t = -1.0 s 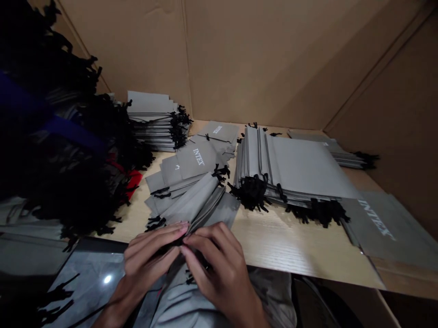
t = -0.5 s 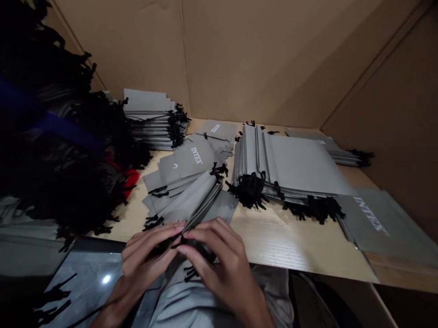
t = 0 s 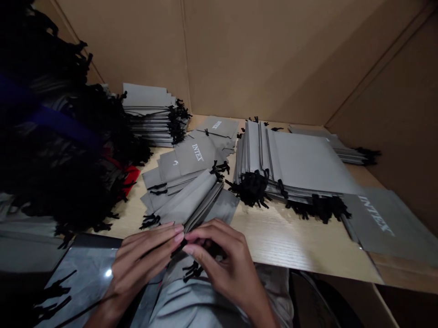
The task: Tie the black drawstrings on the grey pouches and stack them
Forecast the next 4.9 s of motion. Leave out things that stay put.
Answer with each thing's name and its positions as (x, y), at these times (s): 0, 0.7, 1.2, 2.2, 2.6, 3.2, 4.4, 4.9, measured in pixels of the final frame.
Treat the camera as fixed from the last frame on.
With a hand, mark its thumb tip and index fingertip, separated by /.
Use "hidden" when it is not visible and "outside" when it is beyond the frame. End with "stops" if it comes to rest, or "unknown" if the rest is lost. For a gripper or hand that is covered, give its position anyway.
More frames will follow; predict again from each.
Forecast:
grey pouch with black drawstring: (196, 214) (197, 216) (196, 217) (193, 215) (195, 215) (189, 217) (182, 215) (183, 215)
left hand: (167, 250)/(178, 232) (171, 256)/(182, 244) (171, 253)/(186, 245) (172, 249)/(180, 244) (175, 241)/(180, 240) (166, 249)/(172, 252) (161, 255)/(171, 252) (161, 255)/(169, 255)
right hand: (185, 250)/(184, 242) (191, 250)/(187, 247) (191, 249)/(186, 242) (187, 248)/(178, 241) (191, 250)/(187, 241) (181, 258)/(193, 260) (174, 252)/(182, 253) (176, 252)/(184, 252)

